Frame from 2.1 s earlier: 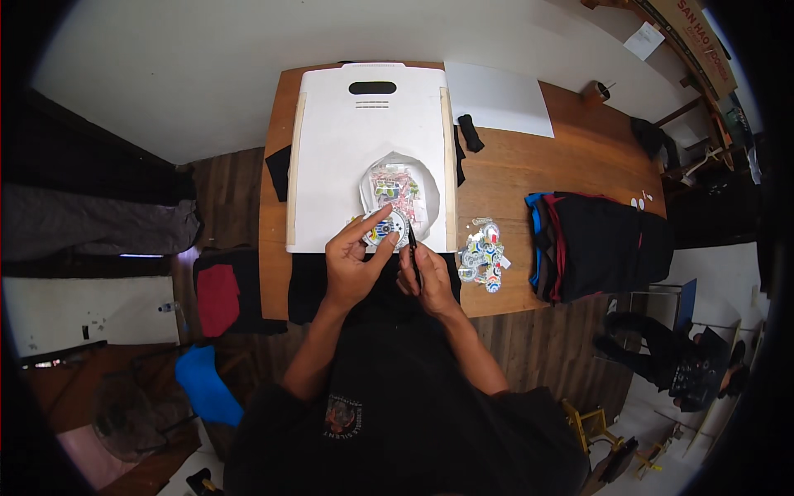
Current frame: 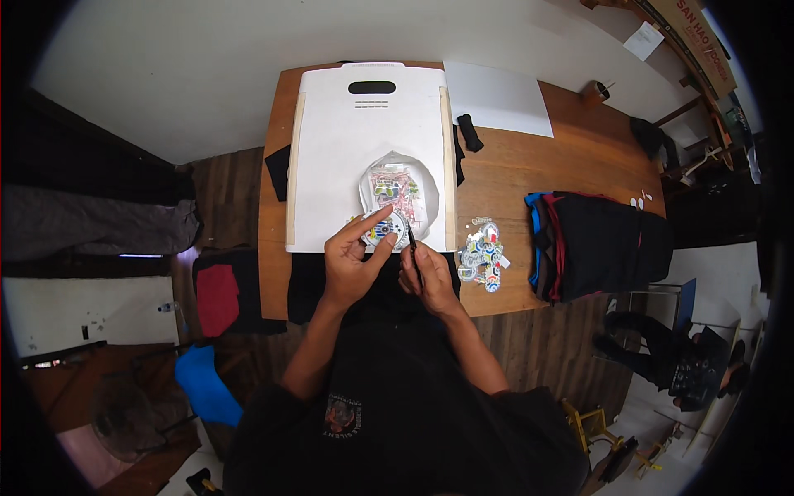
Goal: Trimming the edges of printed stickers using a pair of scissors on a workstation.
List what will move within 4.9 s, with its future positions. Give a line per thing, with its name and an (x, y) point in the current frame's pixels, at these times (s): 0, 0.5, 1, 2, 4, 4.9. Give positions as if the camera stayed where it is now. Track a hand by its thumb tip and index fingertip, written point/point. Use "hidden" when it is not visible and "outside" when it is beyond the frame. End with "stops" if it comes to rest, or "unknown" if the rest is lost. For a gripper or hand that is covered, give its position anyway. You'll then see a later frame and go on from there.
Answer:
black scissors: hidden hidden (413, 251) (409, 256) (406, 254) (416, 275)
round printed sticker: (386, 231) (386, 230) (384, 231) (382, 233) (380, 236) (382, 247)
left hand: (389, 235)/(385, 203) (388, 235)/(386, 203) (388, 235)/(386, 203) (380, 238)/(379, 210) (378, 244)/(378, 215) (383, 253)/(382, 226)

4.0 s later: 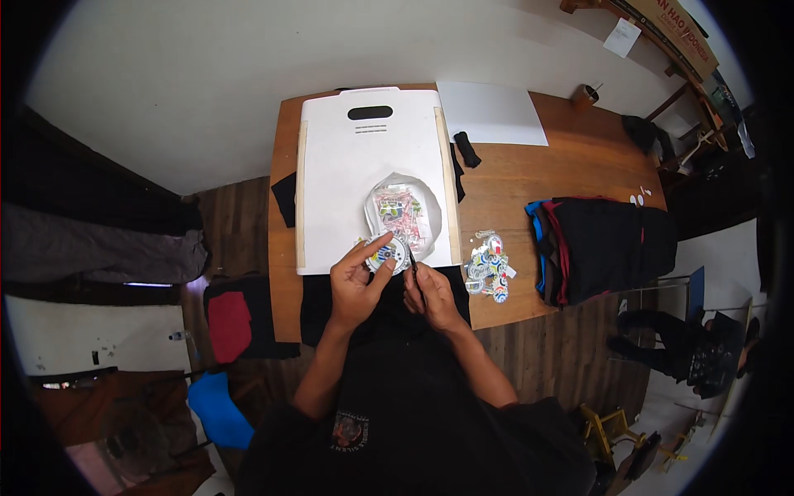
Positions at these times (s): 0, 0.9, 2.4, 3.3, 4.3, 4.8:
black scissors: (414, 269) (425, 289) (402, 261) (409, 251) stops
round printed sticker: (388, 253) (391, 264) (373, 242) (381, 234) stops
left hand: (387, 261)/(385, 233) (392, 270)/(389, 244) (375, 246)/(370, 218) (382, 236)/(375, 210) stops
right hand: (416, 267)/(404, 286) (426, 279)/(408, 292) (404, 258)/(383, 270) (413, 245)/(396, 264) stops

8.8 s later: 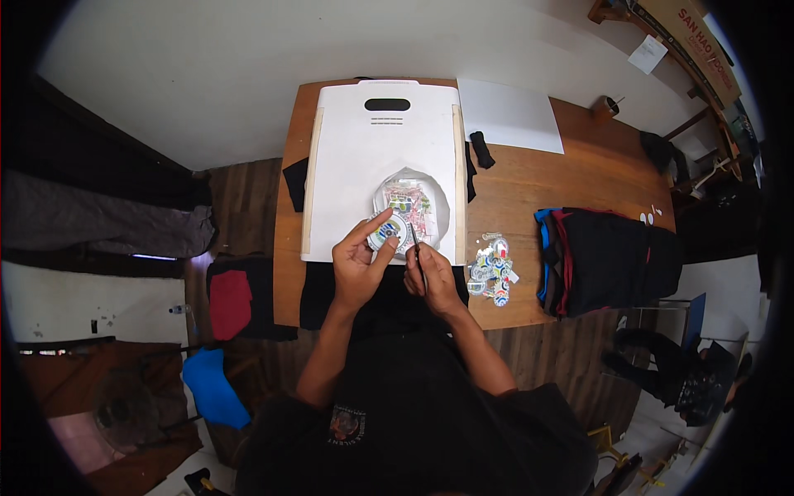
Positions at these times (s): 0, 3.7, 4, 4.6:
black scissors: (417, 253) hidden (424, 249) (466, 269)
round printed sticker: (390, 232) (392, 234) (409, 249) (433, 271)

